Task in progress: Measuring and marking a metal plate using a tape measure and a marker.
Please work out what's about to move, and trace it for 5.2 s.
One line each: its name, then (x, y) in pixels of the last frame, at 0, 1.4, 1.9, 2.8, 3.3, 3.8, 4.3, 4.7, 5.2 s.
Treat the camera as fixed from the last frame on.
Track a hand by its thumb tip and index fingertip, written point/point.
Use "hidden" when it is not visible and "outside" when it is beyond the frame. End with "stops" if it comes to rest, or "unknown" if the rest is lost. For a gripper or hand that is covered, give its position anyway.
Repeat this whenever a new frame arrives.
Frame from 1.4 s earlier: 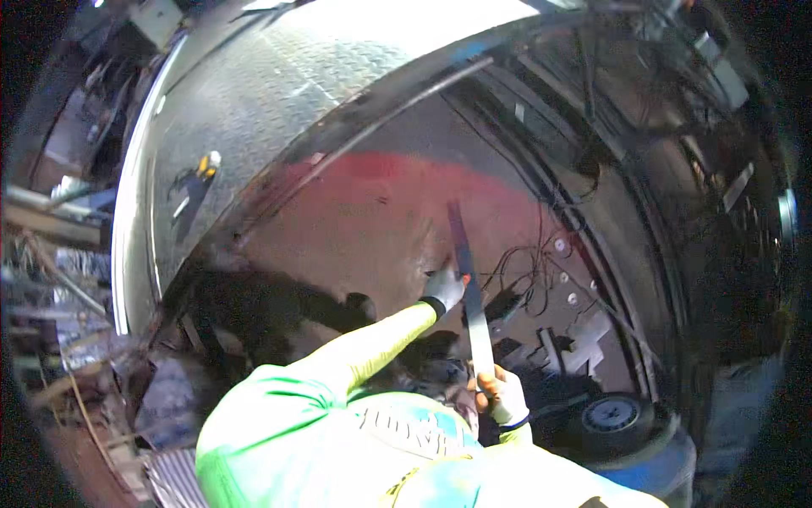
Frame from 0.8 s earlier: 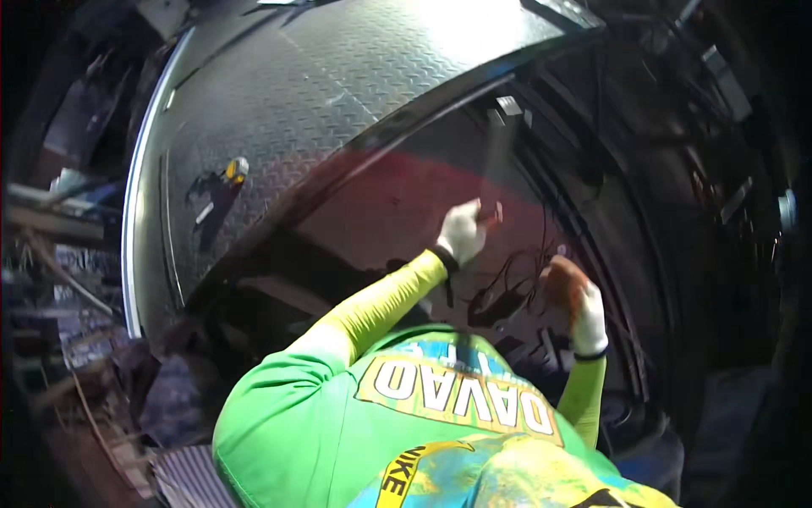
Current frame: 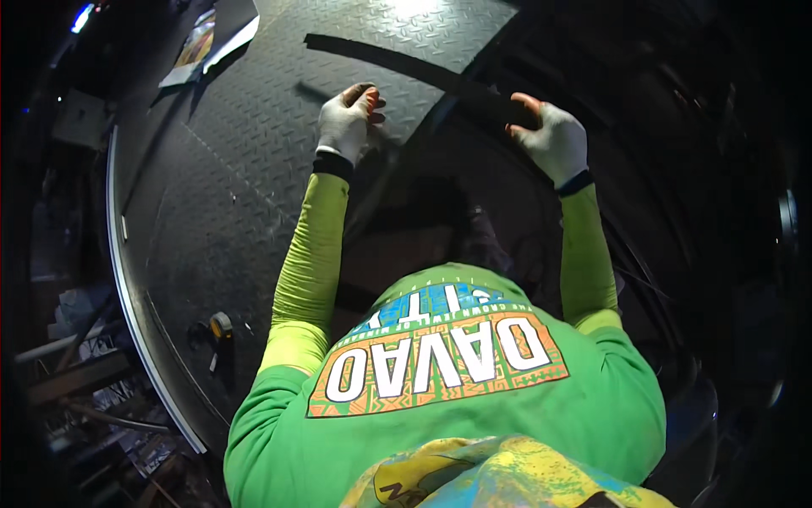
long checker-plate metal strip: (434, 76) outside outside outside outside (351, 27) (322, 48) (281, 57) (275, 67)
left hand: (368, 97)/(374, 92) (385, 7)/outside (382, 13)/(359, 3) (384, 4)/outside (368, 14)/(350, 12) (317, 111)/(301, 109) (330, 113)/(318, 110) (297, 167)/(277, 157) (217, 367)/(213, 363)
right hand: (516, 133)/(515, 100) (519, 26)/(537, 15) (517, 25)/(522, 9) (480, 12)/outside (479, 4)/outside (473, 21)/(461, 7) (418, 28)/(400, 6) (305, 73)/(286, 66) (277, 154)/(253, 146)

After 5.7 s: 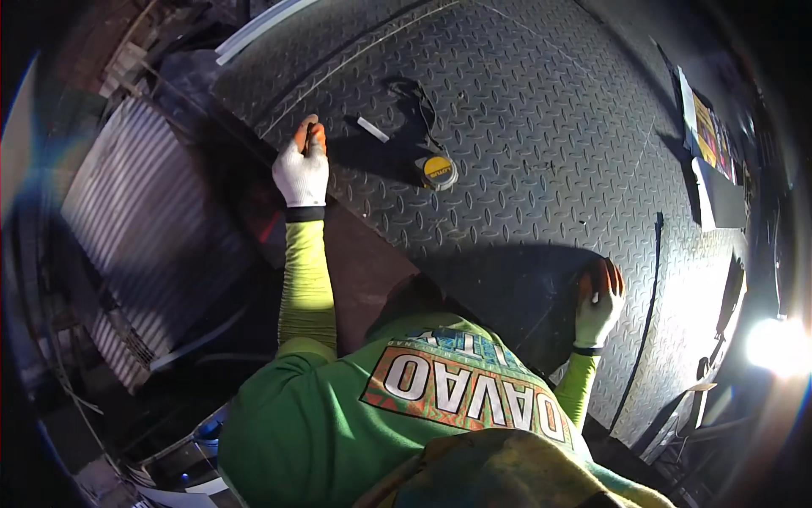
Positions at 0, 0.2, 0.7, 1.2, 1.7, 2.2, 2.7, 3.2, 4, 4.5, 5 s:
long checker-plate metal strip: (660, 324) (660, 324) (660, 324) (660, 324) (660, 324) (660, 324) (662, 314) (656, 362) (659, 372) (667, 377) (673, 380)
left hand: (310, 141)/(312, 122) (300, 132)/(298, 116) (250, 165)/(245, 163) (297, 106)/(276, 101) (297, 99)/(275, 93) (285, 94)/(268, 93) (413, 151)/(409, 128) (619, 320)/(633, 316) (603, 338)/(616, 336) (632, 363)/(645, 359) (657, 357)/(671, 333)
right hand: (589, 281)/(602, 261) (587, 282)/(602, 262) (598, 276)/(607, 264) (596, 277)/(604, 263) (590, 280)/(601, 263) (599, 285)/(619, 273) (642, 362)/(655, 355) (640, 362)/(653, 354) (647, 365)/(657, 361) (650, 377)/(657, 377) (633, 419)/(649, 411)

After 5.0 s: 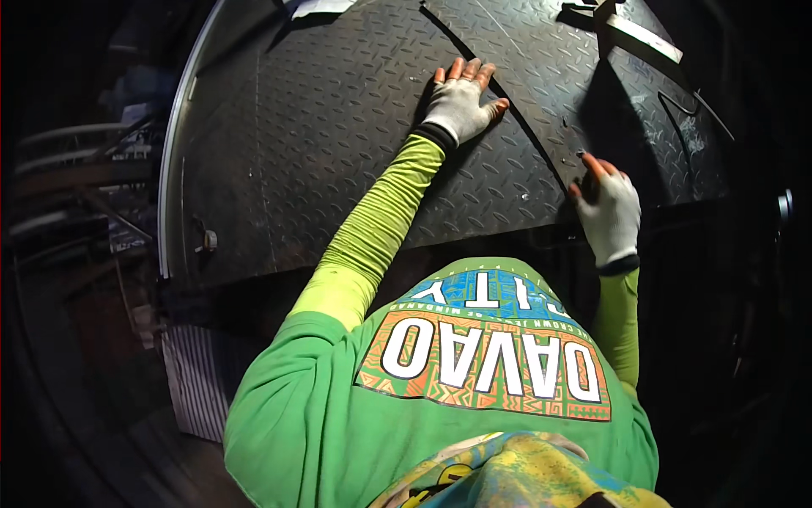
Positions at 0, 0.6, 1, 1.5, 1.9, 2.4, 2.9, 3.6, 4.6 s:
long checker-plate metal strip: (518, 91) (525, 107) (529, 120) (548, 130) (547, 105) (541, 96) stops
left hand: (506, 105)/(490, 68) (500, 82)/(487, 58) (492, 80)/(480, 53) (487, 64)/(470, 39) (512, 79)/(491, 47) (518, 87)/(500, 54) (520, 86)/(501, 49) (519, 90)/(505, 53) (500, 30)/(476, 32)
right hand: (579, 193)/(584, 157) (629, 221)/(644, 205) (624, 252)/(644, 240) (609, 229)/(628, 214) (612, 237)/(631, 219) (614, 251)/(632, 227) (613, 255)/(630, 229) (612, 252)/(628, 228) (611, 247)/(627, 226)

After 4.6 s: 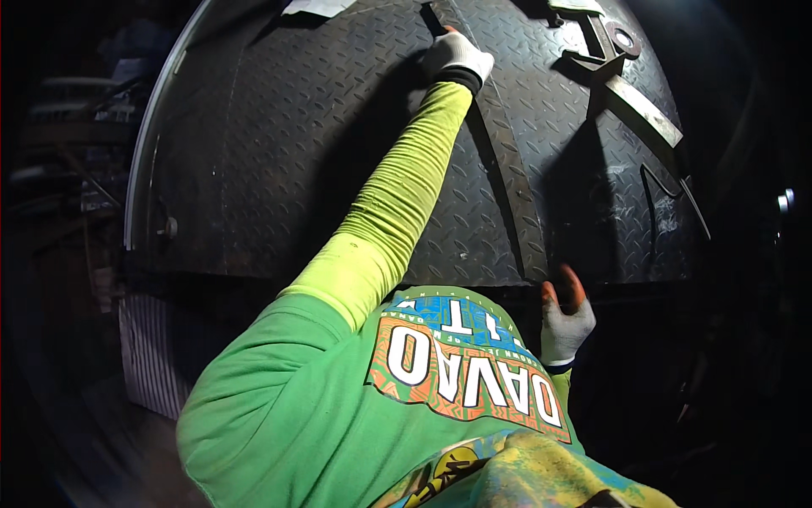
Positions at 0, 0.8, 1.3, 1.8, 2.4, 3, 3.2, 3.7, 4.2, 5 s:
long checker-plate metal strip: (500, 135) (500, 133) (508, 138) (447, 121) (370, 133) (348, 118) stops
yellow tape measure: (169, 227) (169, 227) (169, 227) (169, 227) (169, 227) (169, 227) (169, 227) (169, 227) (170, 214) (276, 190)
white chalk marker stick: hidden hidden hidden hidden hidden (174, 232) (177, 237) (234, 214) hidden hidden
left hand: (478, 57)/(453, 56) (482, 56)/(456, 43) (487, 58)/(469, 53) (407, 68)/(391, 73) (176, 241)/(175, 238) (173, 240)/(173, 237) (179, 245)/(178, 240) (225, 224)/(218, 214) (176, 211)/(169, 203) (252, 183)/(277, 160)
right hand: (546, 288)/(567, 270) (545, 288)/(567, 267) (554, 288)/(572, 267) (523, 259)/(527, 224) (391, 219)/(384, 185) (253, 229)/(235, 212) (240, 226)/(226, 210) (224, 200)/(230, 197) (241, 220)/(233, 209) (280, 206)/(294, 171)

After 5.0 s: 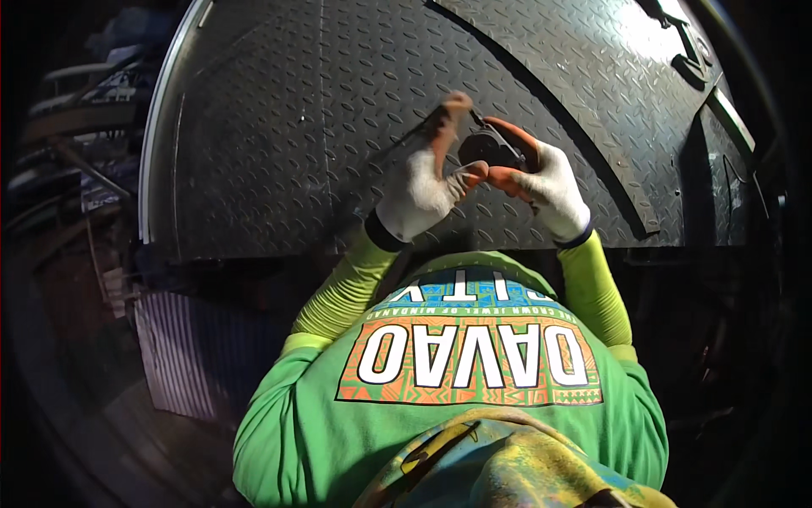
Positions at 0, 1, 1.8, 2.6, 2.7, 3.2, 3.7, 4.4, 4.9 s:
long checker-plate metal strip: (567, 95) (560, 86) (549, 176) stops
yellow tape measure: (487, 152) (345, 206) (440, 214) (317, 204) (311, 186) (339, 159) (346, 170) stops
white chalk marker stick: hidden hidden hidden hidden hidden (508, 243) (509, 247) (512, 253) (492, 236)
left hand: (449, 137)/(457, 114) (323, 177)/(353, 164) (443, 233)/(441, 183) (336, 195)/(336, 192) (331, 179)/(328, 172) (361, 156)/(355, 154) (368, 167)/(361, 165) stops
right hand: (493, 173)/(491, 131) (567, 102)/(565, 70) (459, 196)/(449, 174) (446, 154)/(433, 131) (444, 146)/(439, 122) (507, 220)/(512, 193) (517, 226)/(521, 200) (515, 224)/(521, 197) (508, 230)/(512, 204)

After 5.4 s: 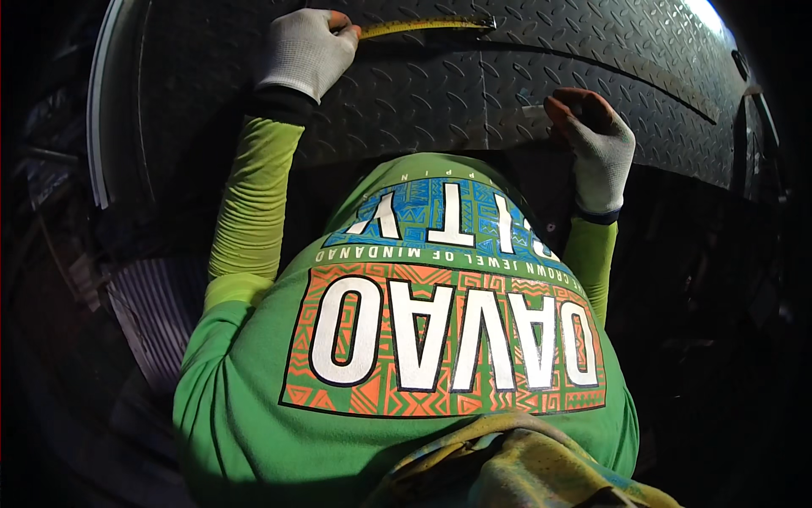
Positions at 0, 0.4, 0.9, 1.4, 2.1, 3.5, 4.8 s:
yellow tape measure: (330, 36) (333, 36) (338, 33) (344, 32) (353, 30) (357, 26) (362, 25)
white chalk marker stick: (535, 113) (540, 85) (523, 35) (534, 30) (562, 26) (548, 25) (528, 34)
left hand: (353, 32)/(336, 33) (360, 33)/(343, 31) (360, 29)/(344, 28) (366, 26)/(347, 26) (366, 28)/(349, 24) (378, 21)/(361, 19) (384, 19)/(368, 18)
right hand: (562, 112)/(560, 92) (563, 110)/(563, 86) (540, 53)/(543, 30) (546, 45)/(547, 27) (589, 38)/(575, 25) (561, 48)/(565, 38) (555, 57)/(555, 53)

